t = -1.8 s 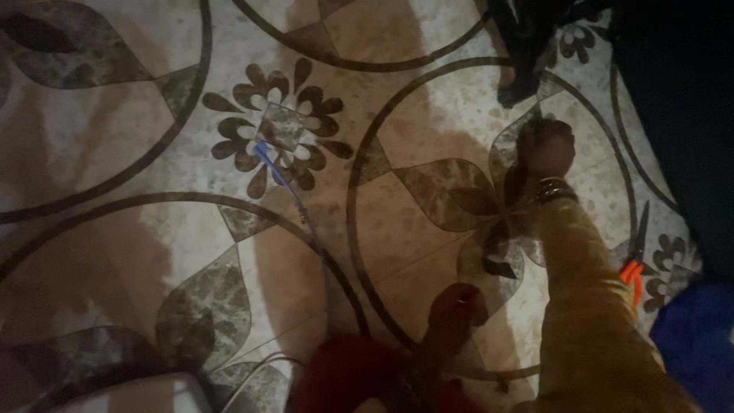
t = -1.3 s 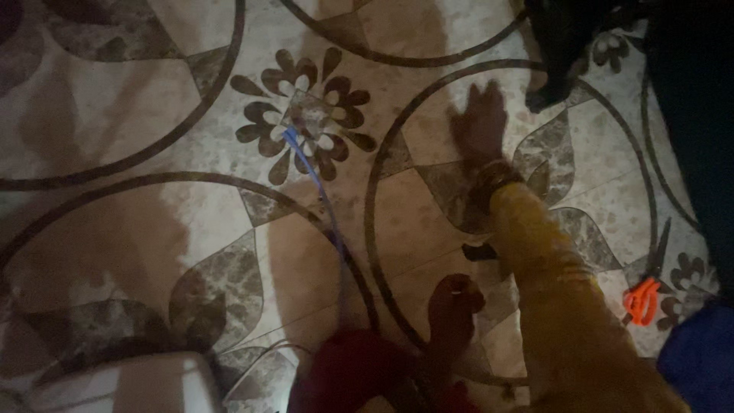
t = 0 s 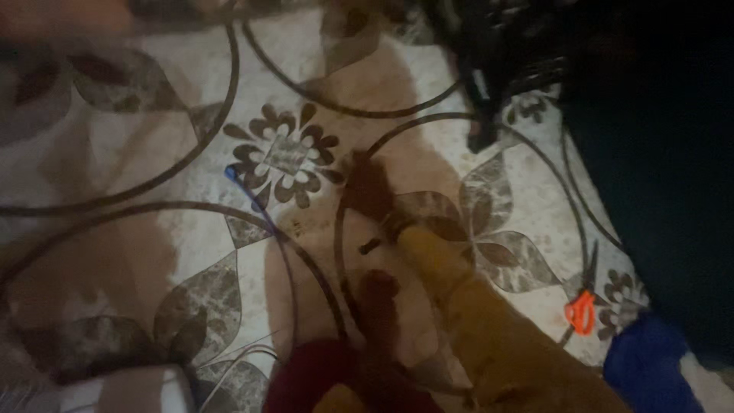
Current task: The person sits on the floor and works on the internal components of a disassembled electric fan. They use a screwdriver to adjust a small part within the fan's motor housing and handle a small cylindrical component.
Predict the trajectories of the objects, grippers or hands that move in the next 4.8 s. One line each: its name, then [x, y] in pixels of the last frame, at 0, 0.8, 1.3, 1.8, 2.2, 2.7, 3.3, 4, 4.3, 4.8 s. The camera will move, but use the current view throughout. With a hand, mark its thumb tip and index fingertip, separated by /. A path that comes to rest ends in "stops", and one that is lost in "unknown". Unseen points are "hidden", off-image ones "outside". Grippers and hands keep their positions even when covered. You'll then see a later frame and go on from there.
black gearbox cover with white knob and gear shaft: hidden [218, 408] [231, 391] [197, 400] outside outside outside outside outside outside
left hand: [432, 291]/[439, 294] outside outside outside/[213, 400] outside outside outside outside outside outside
right hand: [344, 193]/[349, 164] [248, 335]/[235, 322] [243, 404]/[228, 388] outside outside outside [202, 381]/[187, 369] outside outside outside

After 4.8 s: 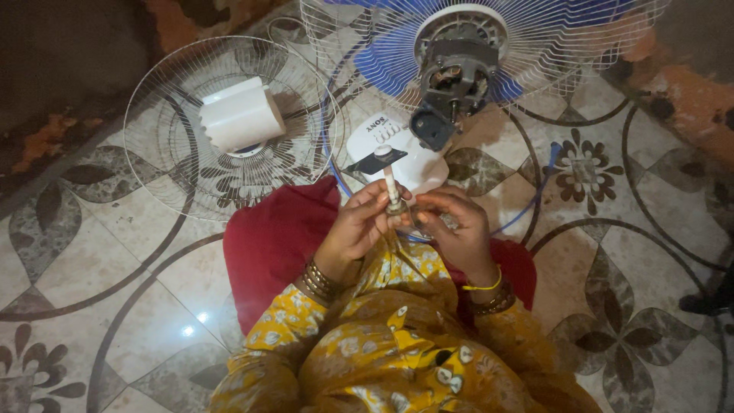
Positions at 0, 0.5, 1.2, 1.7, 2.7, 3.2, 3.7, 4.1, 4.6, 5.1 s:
black gearbox cover with white knob and gear shaft: [385, 172] [389, 176] [391, 176] [388, 177] [424, 187] [437, 196] [438, 193] [448, 199] [470, 179] [479, 161]
left hand: [384, 194]/[399, 188] [384, 201]/[399, 187] [395, 197]/[405, 184] [396, 199]/[407, 185] [402, 206]/[407, 195] [406, 229]/[410, 211] [407, 235]/[412, 215] [412, 236]/[419, 219] [431, 221]/[429, 213] [437, 201]/[433, 193]
right hand: [421, 214]/[421, 198] [424, 212]/[424, 198] [406, 210]/[421, 196] [407, 210]/[422, 192] [406, 216]/[411, 202] [414, 233]/[425, 211] [418, 241]/[432, 217] [421, 243]/[435, 220] [444, 216]/[463, 181] [450, 201]/[453, 164]

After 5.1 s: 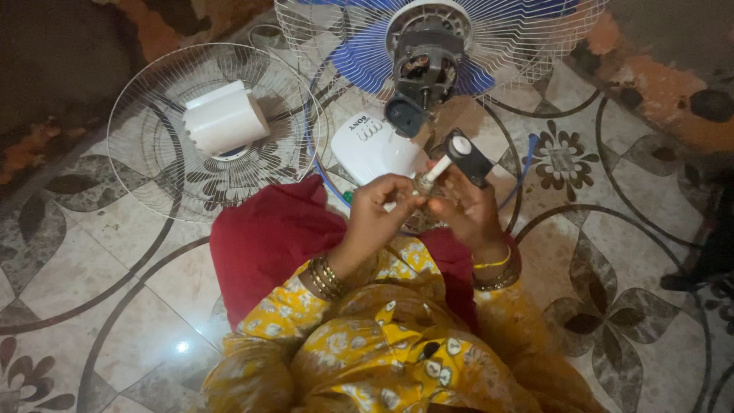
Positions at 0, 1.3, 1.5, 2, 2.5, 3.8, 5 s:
black gearbox cover with white knob and gear shaft: [458, 158] [447, 97] [452, 97] [432, 106] [428, 120] [477, 133] [516, 125]
table fan with blue blades and exposed motor: [424, 67] [424, 67] [424, 67] [429, 56] [428, 52] [450, 61] [446, 66]
left hand: [420, 200]/[416, 192] [428, 135]/[395, 98] [431, 134]/[396, 97] [425, 133]/[399, 102] [428, 134]/[401, 101] [434, 106]/[444, 69] [455, 97]/[486, 54]
right hand: [432, 199]/[433, 163] [421, 105]/[431, 88] [423, 105]/[433, 86] [407, 116]/[424, 99] [443, 132]/[464, 96] [433, 135]/[447, 121] [470, 137]/[501, 109]

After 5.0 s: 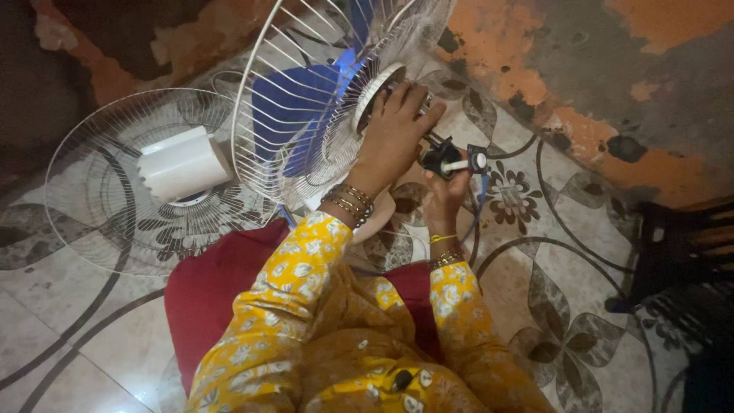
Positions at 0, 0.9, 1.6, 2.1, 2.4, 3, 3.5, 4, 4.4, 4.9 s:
black gearbox cover with white knob and gear shaft: [468, 162] [420, 165] [397, 163] [389, 156] [393, 152] [400, 150] [408, 157] [398, 151] [396, 148] [419, 161]
table fan with blue blades and exposed motor: [407, 112] [398, 109] [391, 107] stops
left hand: [416, 138]/[439, 104] [381, 144]/[411, 113] [365, 184]/[357, 146] [375, 178]/[364, 146] [376, 172]/[367, 143] [381, 157]/[377, 140] [384, 159]/[379, 146] [385, 169]/[376, 140] [383, 166]/[375, 136] [329, 171]/[324, 148]
right hand: [430, 172]/[454, 149] [379, 180]/[416, 155] [423, 186]/[441, 170] [391, 172]/[406, 147] [409, 164]/[407, 142] [422, 157]/[427, 131] [428, 157]/[419, 152] [416, 168]/[417, 156] [414, 165]/[416, 156] [436, 181]/[440, 174]

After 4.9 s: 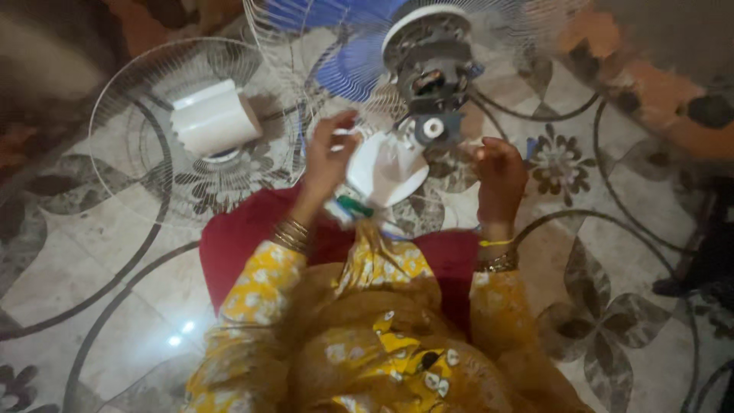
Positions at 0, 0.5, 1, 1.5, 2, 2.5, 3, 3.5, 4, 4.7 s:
left hand: [358, 136]/[354, 109] [326, 165]/[325, 158] [370, 198]/[369, 192] [363, 190]/[362, 194] [368, 194]/[366, 195] [367, 193]/[363, 193] [372, 199]/[366, 196] [362, 193]/[356, 190] [378, 170]/[378, 168] [411, 132]/[409, 126]
right hand: [481, 152]/[486, 143] [411, 191]/[411, 185] [373, 201]/[369, 187] [362, 211]/[367, 188] [377, 200]/[380, 198] [386, 187]/[389, 187] [495, 160]/[499, 152] [503, 161]/[505, 153] [506, 155]/[505, 150] [463, 128]/[463, 116]

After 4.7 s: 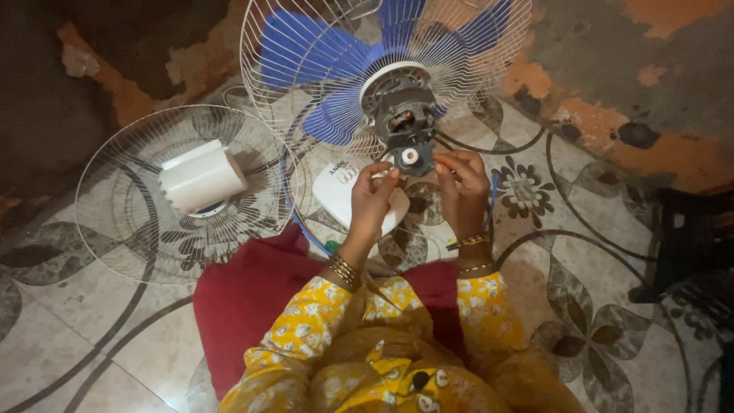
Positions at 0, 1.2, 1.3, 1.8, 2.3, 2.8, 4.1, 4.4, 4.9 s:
right hand: [439, 167]/[437, 157] [431, 173]/[427, 163] [427, 176]/[427, 167] [428, 175]/[431, 167] [427, 174]/[431, 166] [429, 171]/[428, 164] [432, 173]/[430, 159] [426, 174]/[431, 161] [426, 172]/[433, 163]

